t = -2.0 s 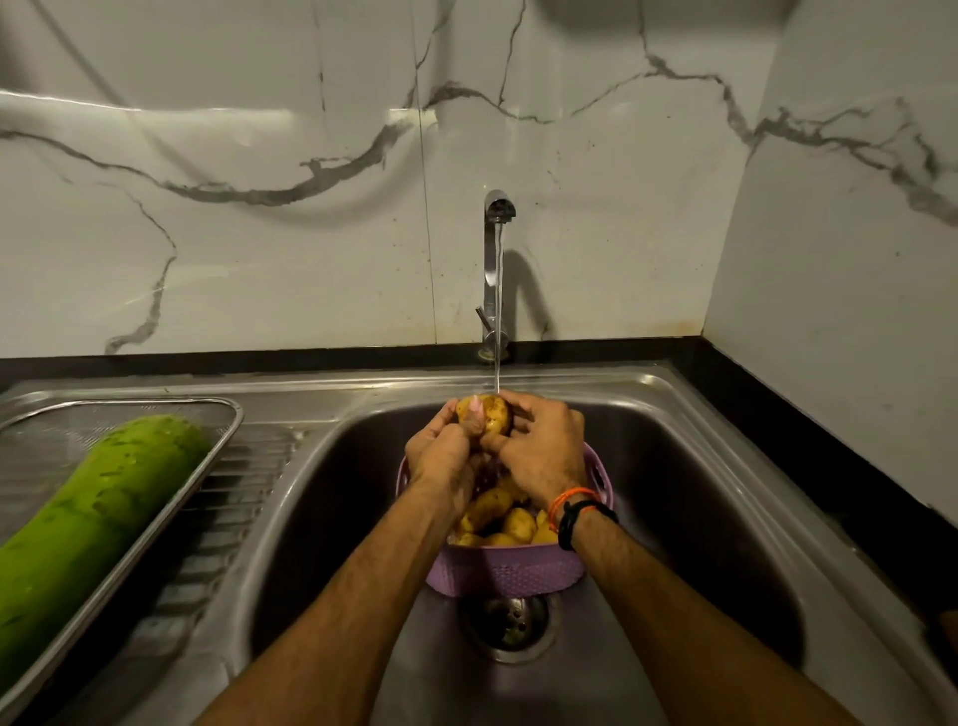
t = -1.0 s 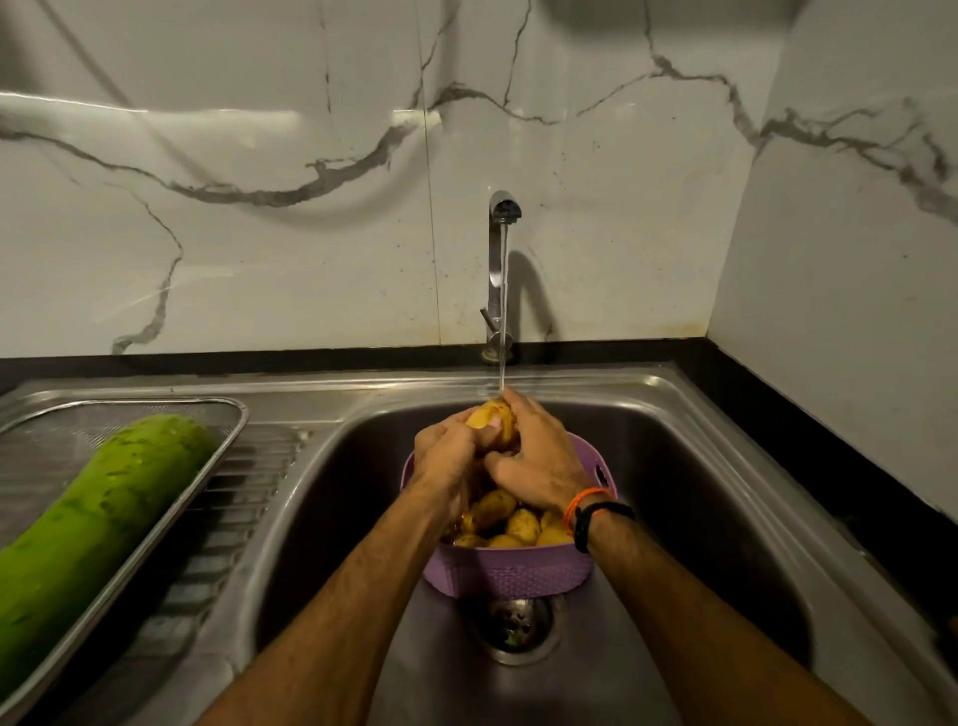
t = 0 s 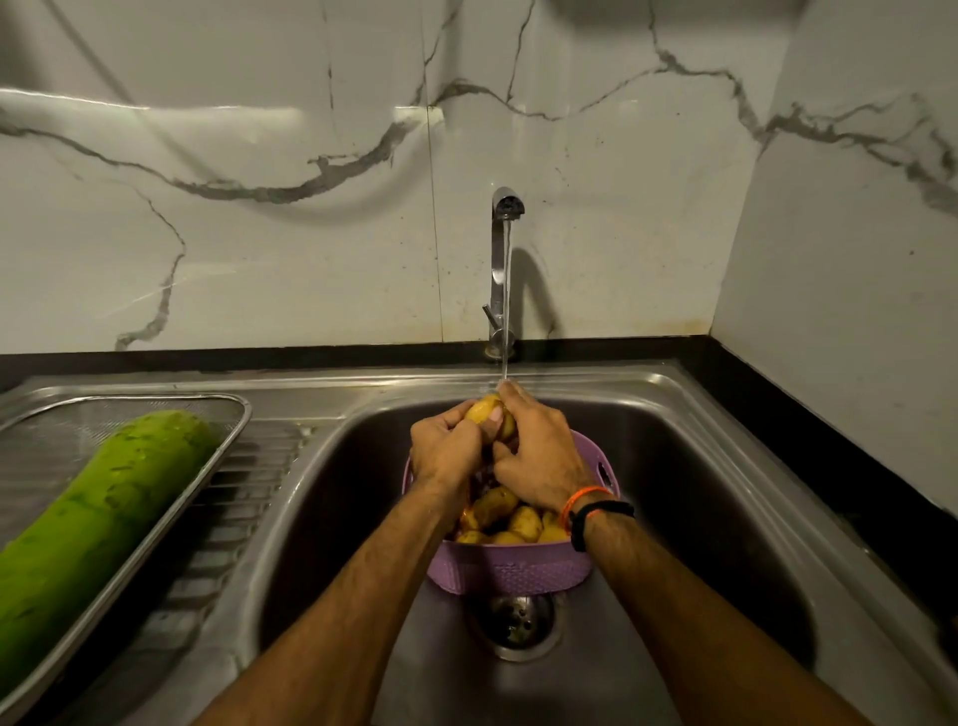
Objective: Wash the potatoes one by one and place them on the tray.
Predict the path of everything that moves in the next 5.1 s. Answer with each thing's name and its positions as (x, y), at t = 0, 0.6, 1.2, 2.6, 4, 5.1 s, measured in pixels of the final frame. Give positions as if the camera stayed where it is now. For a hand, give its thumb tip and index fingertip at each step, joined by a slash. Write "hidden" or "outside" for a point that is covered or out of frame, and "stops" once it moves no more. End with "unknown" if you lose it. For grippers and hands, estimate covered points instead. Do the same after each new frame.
right hand: (497, 451)/(499, 382) (483, 437)/(512, 389) (496, 437)/(508, 384) (485, 447)/(500, 375) (490, 446)/(496, 386) (483, 439)/(508, 392)

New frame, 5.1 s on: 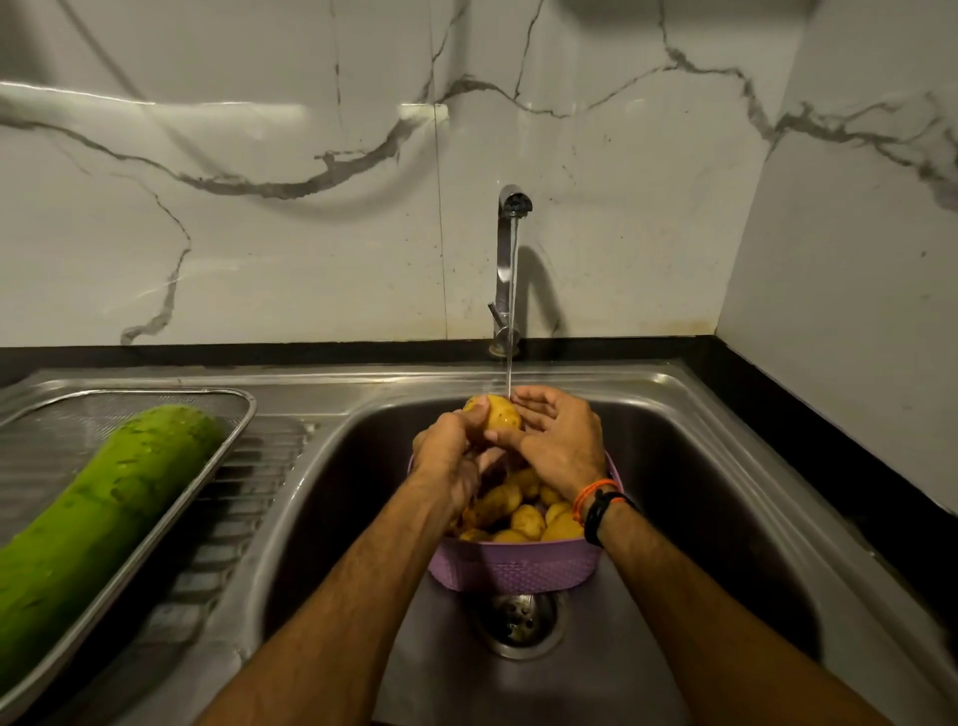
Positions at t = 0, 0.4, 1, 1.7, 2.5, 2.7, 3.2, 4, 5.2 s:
left hand: (493, 409)/(491, 413) (496, 412)/(505, 412) (484, 413)/(495, 394) (493, 414)/(508, 395) (486, 419)/(484, 400) (479, 423)/(482, 405) (483, 421)/(487, 410) (504, 414)/(510, 401) (491, 412)/(501, 415)
right hand: (488, 437)/(513, 390) (514, 414)/(515, 380) (475, 393)/(503, 373) (485, 386)/(519, 368) (503, 413)/(506, 398) (510, 410)/(507, 399) (511, 414)/(514, 410) (530, 400)/(511, 415) (500, 407)/(505, 378)

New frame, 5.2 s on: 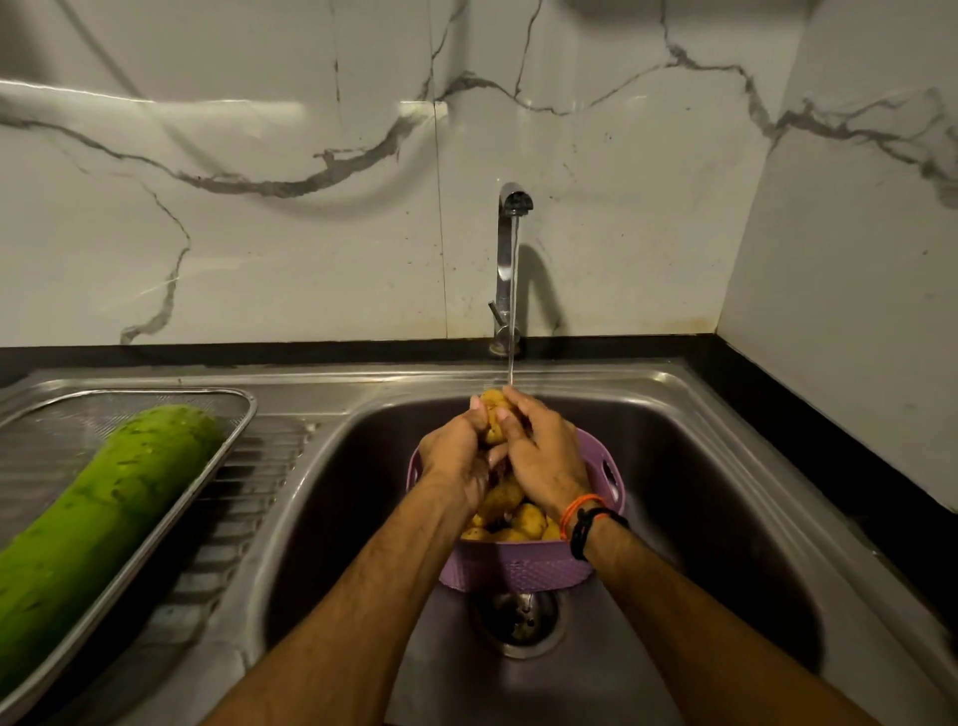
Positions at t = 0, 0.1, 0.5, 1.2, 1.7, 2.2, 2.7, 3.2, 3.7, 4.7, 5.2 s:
large oval yellow potato: (495, 415) (496, 413) (504, 414) (498, 411) (508, 411) (491, 406) (506, 420) (473, 433) (394, 525) (122, 421) outside
left hand: (491, 411)/(502, 414) (490, 409)/(505, 413) (492, 408)/(508, 415) (491, 405)/(506, 414) (485, 416)/(488, 401) (492, 423)/(490, 395) (484, 414)/(506, 407) (486, 402)/(486, 414) (412, 563)/(404, 512) (173, 451)/(129, 404) outside
right hand: (501, 406)/(506, 377) (498, 403)/(503, 374) (502, 405)/(511, 376) (496, 407)/(511, 384) (511, 405)/(508, 390) (493, 393)/(506, 373) (536, 395)/(509, 404) (529, 392)/(510, 395) (438, 561)/(448, 533) (251, 478)/(252, 445) (57, 522)/(88, 483)

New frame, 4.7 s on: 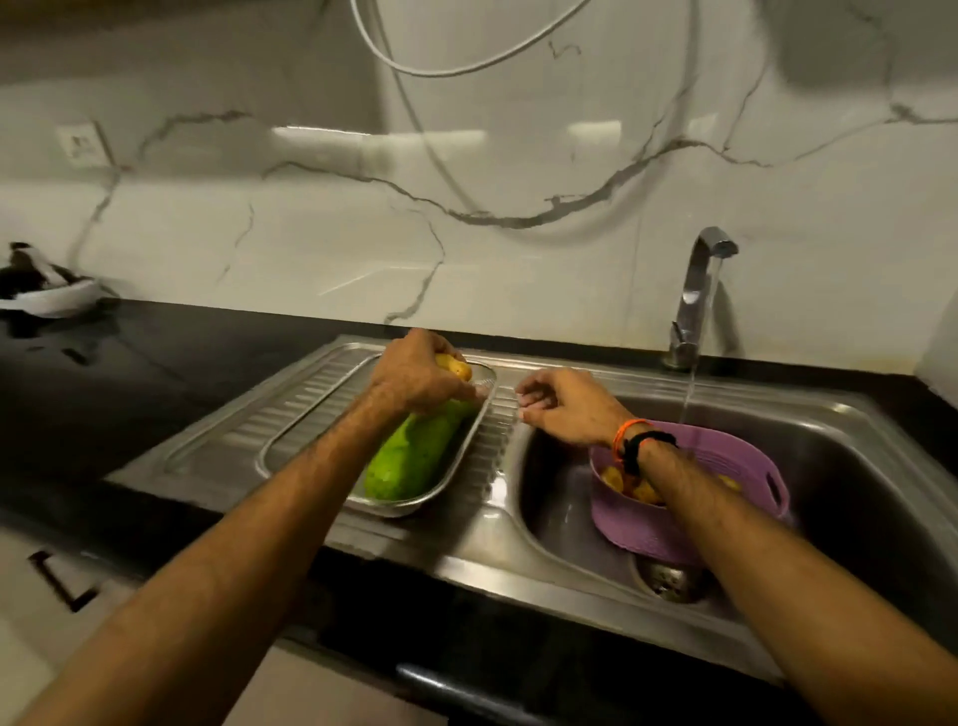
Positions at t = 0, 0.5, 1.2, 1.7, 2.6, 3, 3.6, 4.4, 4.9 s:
large oval yellow potato: (451, 370) (343, 466) (343, 466) (343, 466) (343, 466) (343, 466) hidden hidden hidden
elongated yellow potato: (662, 488) (662, 488) (662, 488) (662, 488) (666, 482) (694, 427) (694, 424) (694, 420) (692, 413)
left hand: (487, 390)/(456, 360) (373, 418)/(363, 418) (467, 383)/(459, 358) (638, 467)/(624, 442) (651, 490)/(642, 472) (661, 466)/(652, 458) (685, 398)/(686, 397) (691, 408)/(688, 388) (690, 406)/(684, 386)
right hand: (520, 416)/(517, 397) (433, 416)/(438, 401) (526, 393)/(526, 371) (698, 465)/(696, 448) (666, 491)/(658, 473) (690, 434)/(695, 437) (691, 392)/(691, 384) (682, 381)/(659, 400) (688, 375)/(666, 391)

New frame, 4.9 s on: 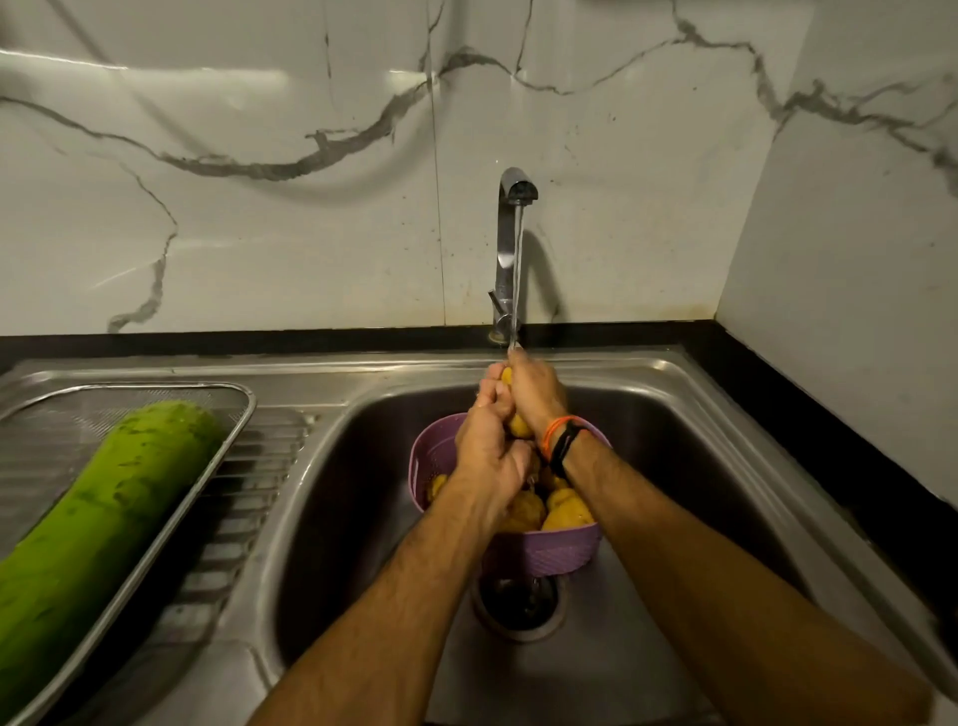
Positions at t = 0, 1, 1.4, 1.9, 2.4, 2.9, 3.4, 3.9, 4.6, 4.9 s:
left hand: (511, 396)/(504, 371) (511, 401)/(511, 378) (497, 403)/(507, 381) (499, 406)/(505, 387) (510, 403)/(507, 390) (502, 406)/(507, 388) (513, 403)/(502, 380) (520, 406)/(509, 383) (515, 403)/(522, 388) (513, 407)/(515, 381)
right hand: (507, 356)/(485, 379) (498, 351)/(483, 383) (519, 372)/(509, 379) (524, 386)/(522, 367) (518, 457)/(519, 367) (508, 436)/(515, 365) (512, 428)/(512, 363) (509, 434)/(509, 367) (510, 420)/(512, 370) (510, 430)/(513, 374)

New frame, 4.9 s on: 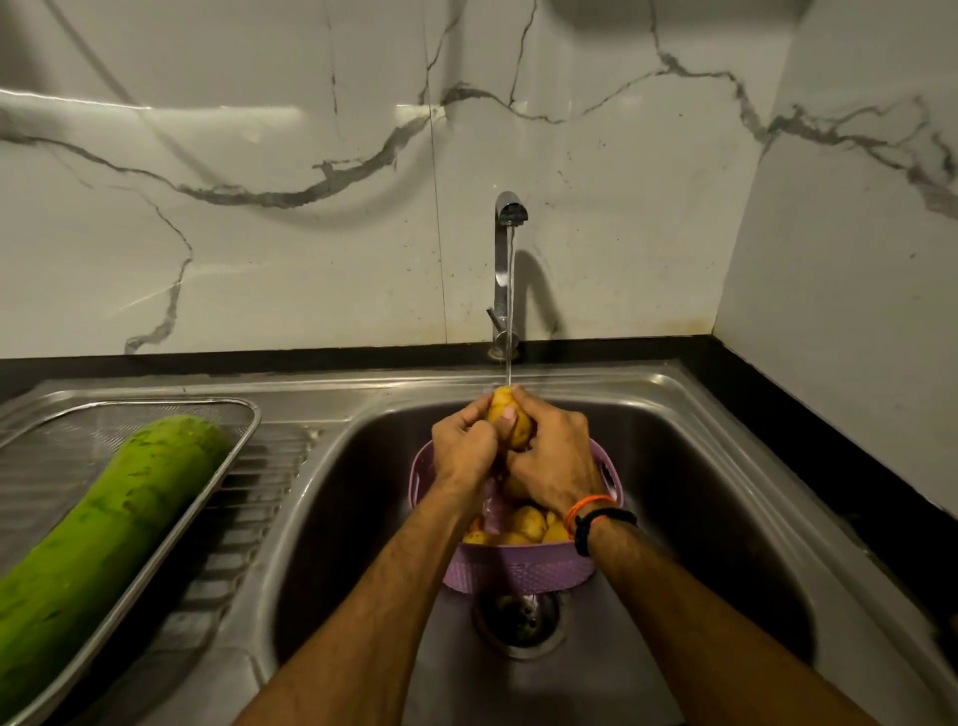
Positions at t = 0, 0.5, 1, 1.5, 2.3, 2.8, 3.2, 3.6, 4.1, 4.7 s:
elongated yellow potato: (510, 418) (515, 419) (512, 419) (514, 419) (499, 410) (495, 407) (489, 402) (499, 399) (506, 402) (502, 413)
left hand: (510, 420)/(512, 394) (505, 419)/(524, 405) (500, 416)/(521, 405) (492, 423)/(499, 414) (505, 421)/(499, 400) (503, 414)/(503, 405) (504, 406)/(504, 404) (501, 399)/(506, 402) (492, 401)/(503, 392) (494, 414)/(490, 389)
right hand: (507, 442)/(509, 388) (496, 455)/(519, 392) (495, 452)/(518, 391) (503, 453)/(508, 391) (496, 420)/(506, 382) (496, 421)/(511, 384) (510, 421)/(510, 375) (513, 419)/(514, 381) (472, 428)/(505, 375) (493, 447)/(508, 381)

